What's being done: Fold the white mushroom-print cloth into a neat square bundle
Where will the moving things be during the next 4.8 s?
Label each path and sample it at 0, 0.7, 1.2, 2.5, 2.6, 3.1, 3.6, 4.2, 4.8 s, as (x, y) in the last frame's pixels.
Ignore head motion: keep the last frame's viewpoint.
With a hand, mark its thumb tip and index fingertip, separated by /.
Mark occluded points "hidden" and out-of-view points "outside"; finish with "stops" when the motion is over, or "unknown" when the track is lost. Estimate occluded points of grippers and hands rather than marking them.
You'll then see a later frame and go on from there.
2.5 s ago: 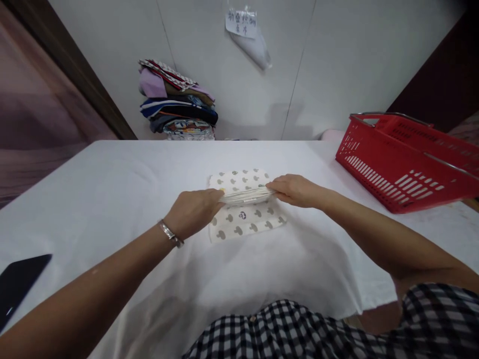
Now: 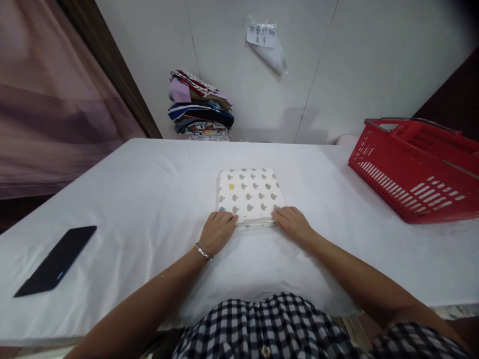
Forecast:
left hand: (234, 224)/(239, 221) (249, 223)/(249, 209) (259, 240)/(261, 214) (260, 237)/(261, 213) (259, 236)/(261, 213) (257, 231)/(260, 211) (224, 217)/(223, 213) (229, 217)/(221, 217) (225, 219)/(219, 217)
right hand: (279, 219)/(272, 217) (278, 221)/(269, 219) (258, 196)/(251, 183) (252, 183)/(254, 172) (257, 183)/(259, 174) (271, 192)/(271, 184) (284, 209)/(291, 218) (283, 211)/(292, 216) (282, 211)/(288, 221)

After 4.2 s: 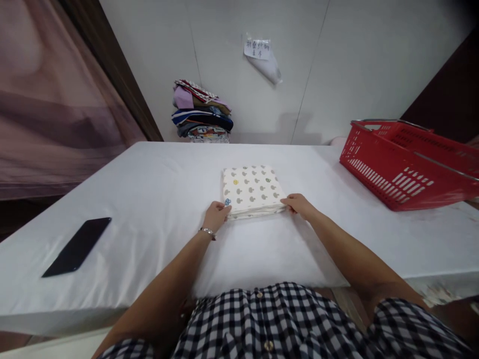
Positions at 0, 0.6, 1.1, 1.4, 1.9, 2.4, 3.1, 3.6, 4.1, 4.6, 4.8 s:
left hand: (232, 206)/(225, 208) (228, 209)/(223, 208) (227, 209)/(223, 208) (227, 209)/(223, 208) (228, 208)/(224, 209) (229, 208)/(224, 208) (228, 208)/(224, 209) (228, 208)/(225, 207) (243, 218)/(242, 201) (247, 191)/(242, 180) (249, 192)/(241, 183)
right hand: (281, 201)/(289, 205) (279, 200)/(285, 210) (278, 197)/(277, 208) (279, 202)/(280, 205) (281, 197)/(290, 202) (278, 201)/(284, 206) (278, 199)/(282, 204) (280, 203)/(287, 207) (262, 200)/(261, 186) (260, 204)/(262, 190) (258, 191)/(260, 181)

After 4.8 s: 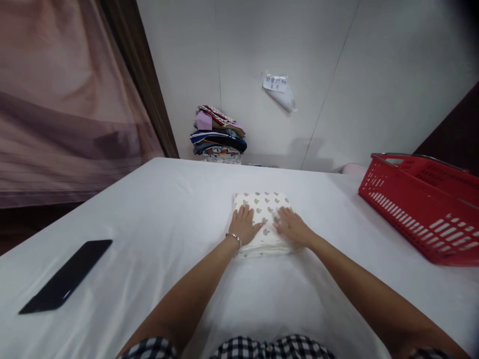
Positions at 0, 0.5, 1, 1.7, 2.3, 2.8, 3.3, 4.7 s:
white mushroom-print cloth: (263, 222) (263, 222) (263, 222) (263, 222) (266, 222) (267, 223) (271, 225) (277, 235)
left hand: (262, 222)/(253, 210) (262, 223)/(253, 210) (255, 204)/(245, 194) (254, 204)/(246, 194) (245, 210)/(238, 203) (246, 223)/(237, 222) (257, 234)/(242, 227) (256, 269)/(256, 264)
right hand: (274, 224)/(275, 210) (267, 205)/(272, 195) (266, 204)/(272, 195) (257, 203)/(259, 194) (290, 218)/(293, 208) (289, 222)/(292, 222) (295, 224)/(297, 220) (274, 264)/(266, 255)

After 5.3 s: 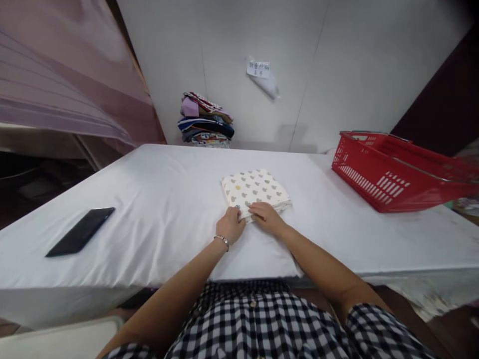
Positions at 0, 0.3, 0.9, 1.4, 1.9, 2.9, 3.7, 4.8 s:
left hand: (241, 219)/(241, 216) (247, 215)/(245, 208) (255, 221)/(253, 204) unknown
right hand: (253, 216)/(247, 212) (261, 207)/(256, 202) (285, 196)/(289, 203) (286, 197)/(289, 201) (281, 190)/(285, 193) (261, 193)/(264, 184) (260, 187)/(264, 179) (252, 178)/(256, 172)

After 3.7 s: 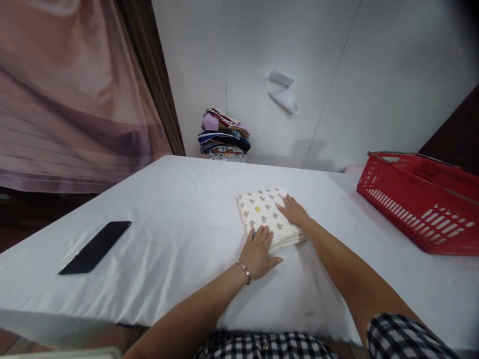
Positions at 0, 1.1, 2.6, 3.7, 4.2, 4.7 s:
white mushroom-print cloth: (270, 218) (270, 218) (275, 217) (271, 209) stops
left hand: (282, 257)/(274, 235) (261, 209)/(252, 198) unknown
right hand: (279, 207)/(283, 199) (271, 197)/(274, 190) (299, 206)/(295, 213) (297, 215)/(300, 211) (280, 234)/(277, 218) (280, 237)/(277, 219)

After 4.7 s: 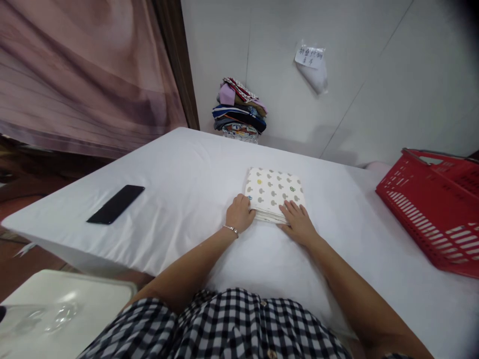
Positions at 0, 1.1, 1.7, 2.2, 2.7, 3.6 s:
left hand: (249, 210)/(250, 206) (258, 199)/(257, 191) (268, 199)/(260, 187) (269, 186)/(263, 178) (266, 180)/(254, 171) (252, 181)/(246, 179)
right hand: (279, 224)/(280, 207) (279, 224)/(277, 208) (277, 196)/(277, 186) (273, 188)/(278, 180) (273, 187)/(277, 180) (295, 191)/(302, 186)

